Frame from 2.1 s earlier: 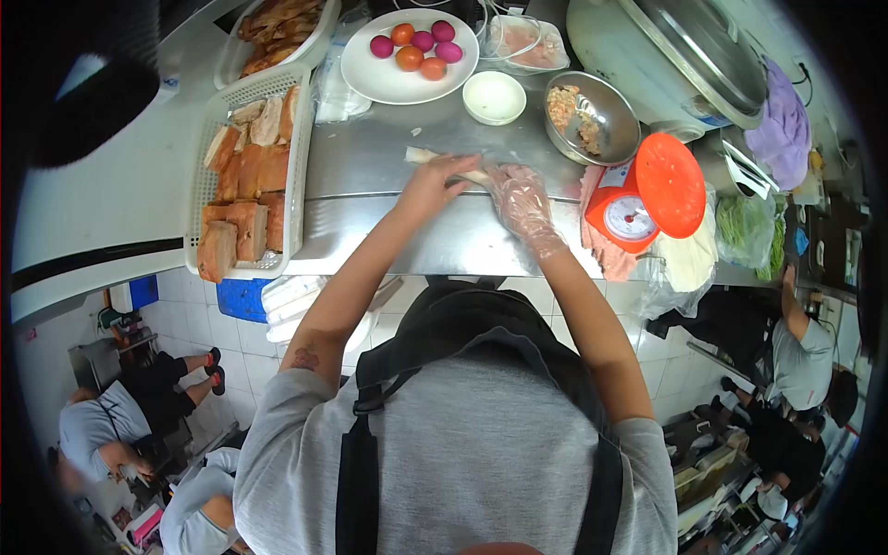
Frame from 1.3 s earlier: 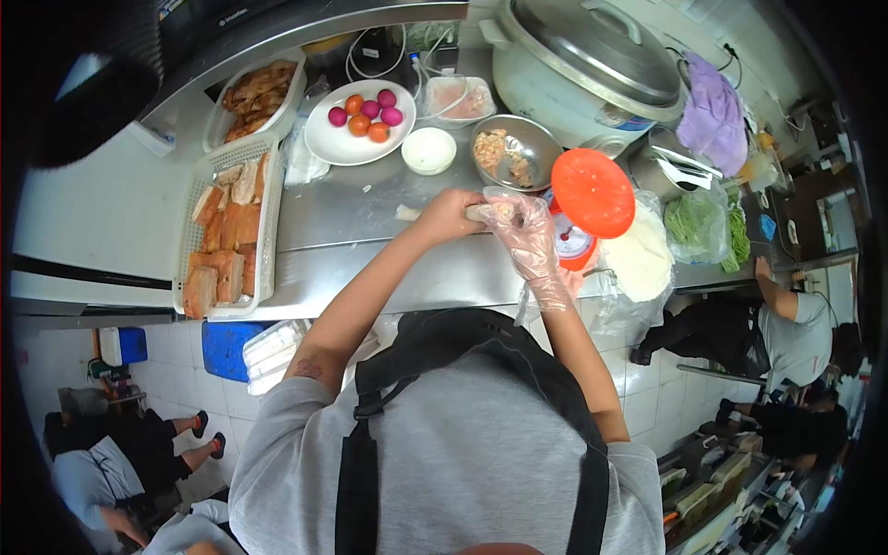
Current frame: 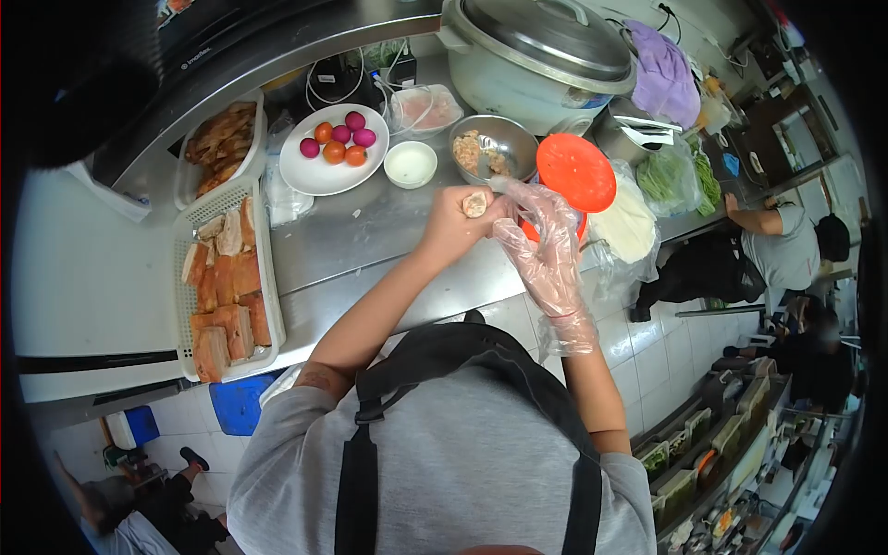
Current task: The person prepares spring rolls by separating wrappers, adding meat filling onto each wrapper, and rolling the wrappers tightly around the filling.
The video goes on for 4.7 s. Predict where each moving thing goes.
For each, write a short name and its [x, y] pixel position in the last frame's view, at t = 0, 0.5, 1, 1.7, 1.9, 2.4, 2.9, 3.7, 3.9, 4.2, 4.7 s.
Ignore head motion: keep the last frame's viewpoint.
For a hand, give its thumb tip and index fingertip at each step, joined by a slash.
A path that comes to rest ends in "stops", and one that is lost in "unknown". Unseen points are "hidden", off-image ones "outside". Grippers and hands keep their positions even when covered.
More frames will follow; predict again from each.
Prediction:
rolled spring roll: [473, 207] [460, 226] [444, 250] [444, 280] [454, 281] [488, 244] [492, 214] [443, 250] [450, 274] [497, 279] [511, 276]
left hand: [504, 208]/[491, 220] [492, 247]/[499, 237] [483, 259]/[488, 254] [497, 260]/[512, 248] [505, 253]/[518, 237] [519, 247]/[528, 237] [510, 225]/[506, 221] [382, 192]/[389, 213] [387, 209]/[386, 237] [464, 257]/[468, 215] [531, 288]/[529, 281]
right hand: [491, 235]/[501, 195] [463, 264]/[464, 227] [451, 276]/[460, 240] [469, 282]/[473, 245] [483, 274]/[485, 239] [505, 258]/[507, 227] [508, 235]/[520, 214] [454, 266]/[451, 255] [486, 300]/[480, 290] [516, 306]/[515, 294] [539, 292]/[538, 295]

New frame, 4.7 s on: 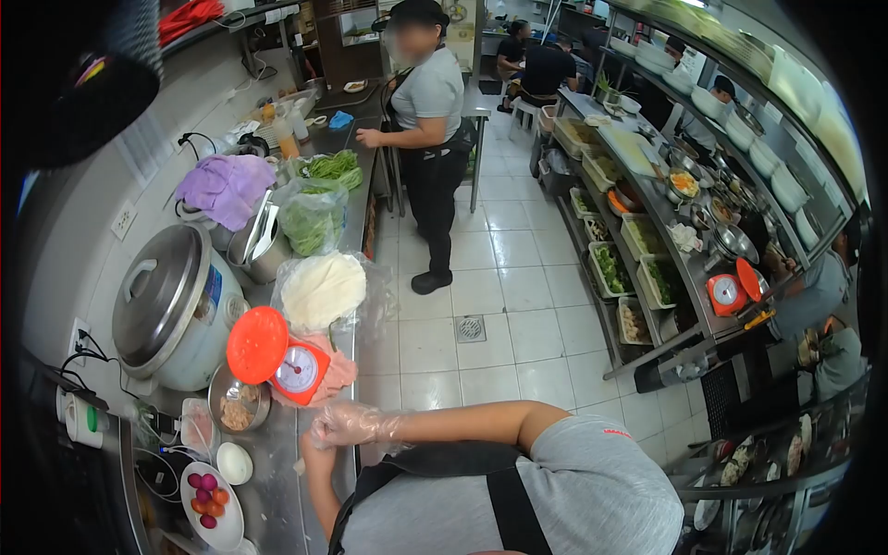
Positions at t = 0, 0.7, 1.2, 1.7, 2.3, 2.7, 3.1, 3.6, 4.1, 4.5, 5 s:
rolled spring roll: [311, 450] [314, 434] [320, 440] [302, 452] [302, 451] [298, 452] [288, 454] [289, 454] [286, 449] [272, 453] [277, 466]
left hand: [334, 428]/[330, 425] [323, 422]/[321, 421] [330, 424]/[327, 428] [310, 431]/[311, 429] [310, 429]/[310, 433] [305, 426]/[303, 424] [296, 428]/[288, 423] [300, 434]/[296, 439] [296, 433]/[290, 435] [288, 431]/[283, 434] [290, 443]/[277, 439]
right hand: [320, 439]/[327, 437] [323, 432]/[313, 425] [322, 435]/[324, 426] [314, 449]/[315, 439] [307, 445]/[309, 437] [312, 455]/[312, 447] [294, 452]/[287, 442] [290, 450]/[290, 438] [285, 449]/[283, 435] [274, 458]/[267, 443] [279, 465]/[269, 456]

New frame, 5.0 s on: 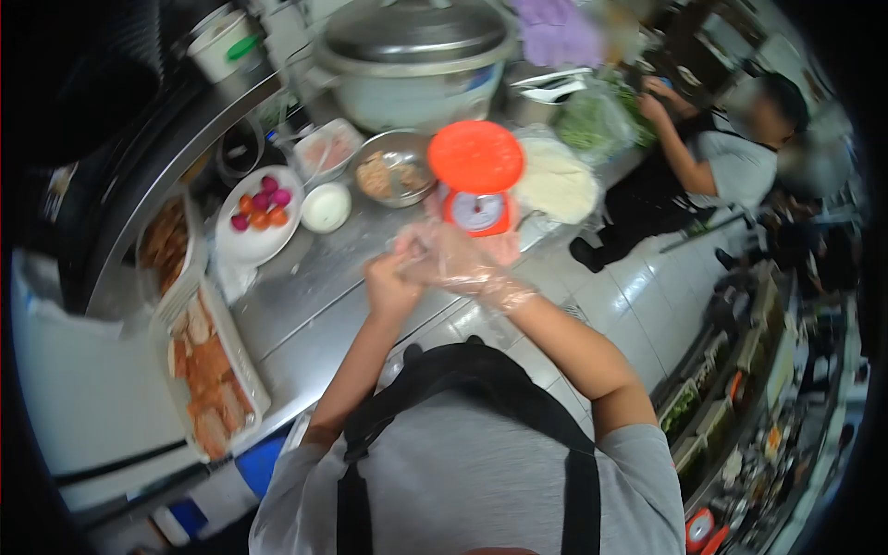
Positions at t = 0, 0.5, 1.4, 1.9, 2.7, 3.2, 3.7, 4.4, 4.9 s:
rolled spring roll: [395, 271] [384, 260] [377, 267] [391, 274] [359, 283] [272, 345] [279, 339] [276, 332] [276, 332]
left hand: [427, 265]/[421, 249] [411, 253]/[399, 227] [407, 262]/[398, 257] [416, 270]/[408, 268] [401, 268]/[385, 250] [234, 287]/[242, 308] [239, 291]/[244, 294] [572, 258]/[577, 242] [542, 184]/[529, 159]
right hand: [404, 275]/[403, 258] [418, 280]/[402, 243] [379, 269]/[385, 260] [395, 269]/[396, 252] [364, 283]/[357, 280] [295, 330]/[284, 303] [431, 269]/[422, 249] [582, 188]/[597, 177] [583, 180]/[590, 177]

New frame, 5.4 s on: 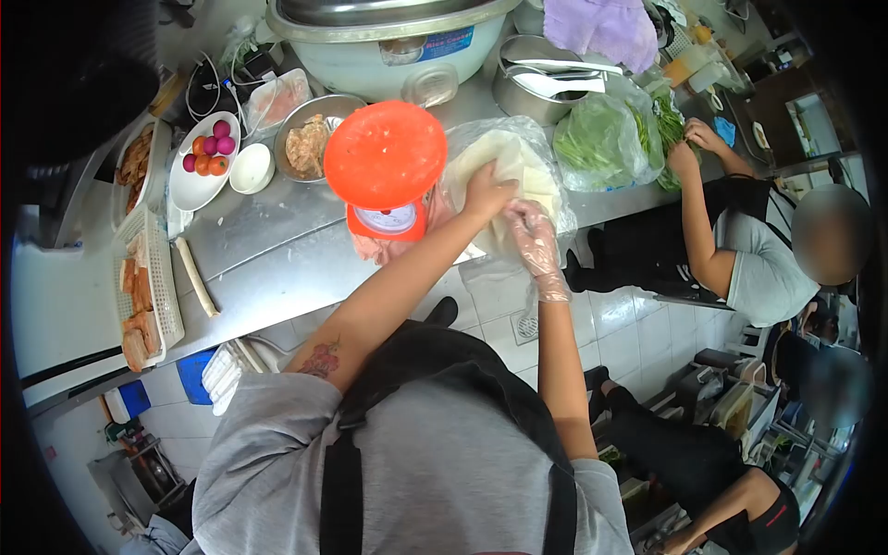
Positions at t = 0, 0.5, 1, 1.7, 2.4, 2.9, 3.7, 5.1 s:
thin round white wrapper: [505, 180] [451, 204] [285, 244] [278, 258] [266, 264] stops
portion of minced meat filling: hidden hidden hidden hidden [285, 160] [303, 152] [325, 143] [334, 161]
left hand: [516, 177]/[501, 166] [410, 189]/[427, 202] [232, 255]/[239, 252] [275, 286]/[261, 252] [234, 264]/[219, 231] [288, 167]/[288, 148] [281, 165]/[285, 146] [282, 171]/[284, 155]
right hand: [515, 213]/[514, 203] [524, 195]/[498, 165] [299, 232]/[307, 198] [294, 254]/[310, 225] [280, 227]/[295, 205] [300, 160]/[323, 126] [302, 161]/[320, 154] [310, 171]/[326, 147]

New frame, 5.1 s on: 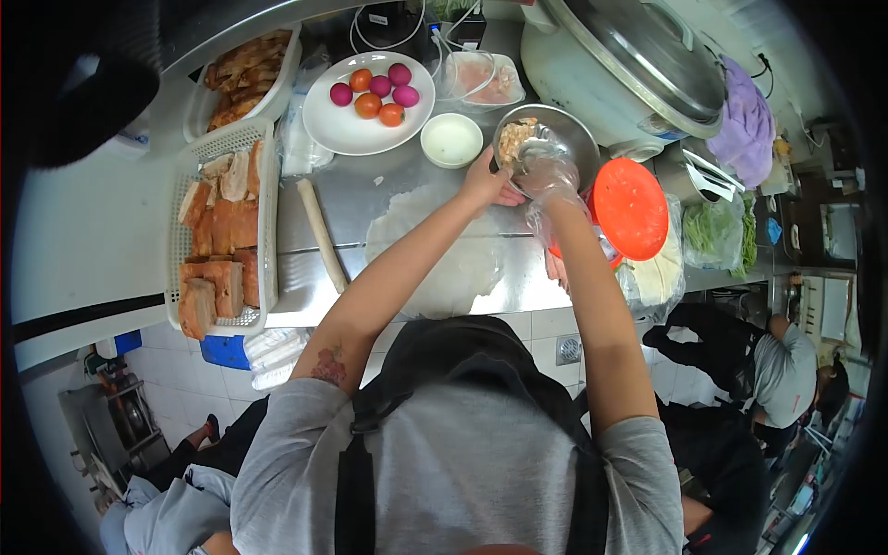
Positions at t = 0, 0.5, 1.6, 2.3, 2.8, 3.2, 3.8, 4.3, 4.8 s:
portion of minced meat filling: [536, 172] [524, 173] [636, 213] [636, 219] [636, 219] [619, 206] [414, 248] [415, 247] [406, 250]
left hand: [514, 167]/[501, 146] [512, 175]/[501, 151] [364, 277]/[349, 251] [362, 327]/[353, 312] [366, 330]/[364, 318] [389, 313]/[390, 299] [381, 292]/[388, 275] [409, 261]/[409, 232] [385, 258]/[390, 242]
right hand: [518, 173]/[531, 155] [500, 165]/[506, 162] [645, 202]/[639, 217] [665, 208]/[667, 206] [670, 206]/[672, 209] [602, 214]/[624, 201] [409, 263]/[409, 231] [424, 254]/[418, 225] [399, 266]/[396, 237]

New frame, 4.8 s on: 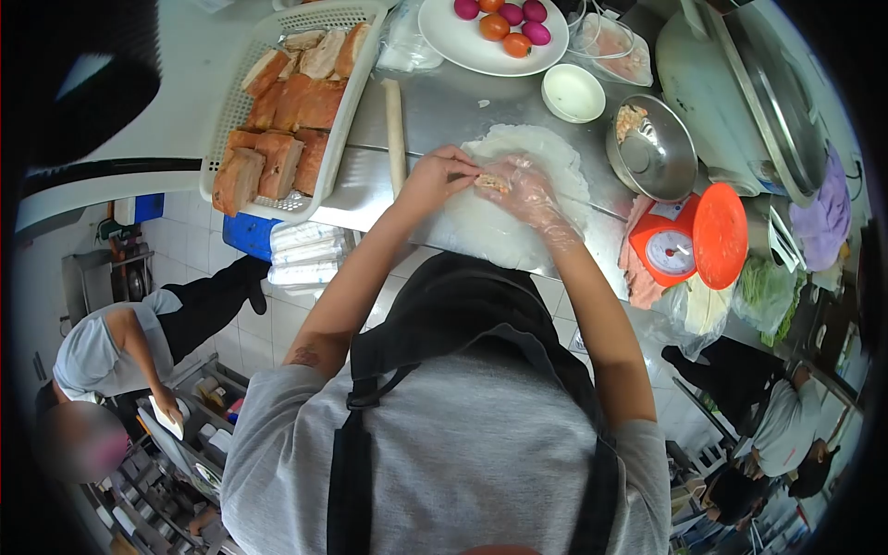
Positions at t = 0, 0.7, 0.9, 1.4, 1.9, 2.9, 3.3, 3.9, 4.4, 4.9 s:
portion of minced meat filling: [494, 183] [504, 182] [499, 180] [504, 181] [516, 186] [509, 186] [515, 186] [529, 191] [533, 193] [542, 198]
left hand: [469, 185]/[480, 169] [480, 186]/[486, 169] [480, 185]/[490, 167] [479, 184]/[487, 168] [487, 189]/[498, 174] [491, 194]/[497, 173] [492, 191]/[498, 173] [528, 204]/[535, 191] [529, 205]/[537, 187] [548, 207]/[553, 195]
right hand: [481, 198]/[486, 167] [509, 193]/[519, 177] [492, 190]/[500, 166] [512, 195]/[516, 175] [523, 203]/[536, 174] [518, 199]/[519, 179] [533, 207]/[539, 178] [538, 203]/[547, 186] [556, 212]/[559, 189] [570, 211]/[580, 193]

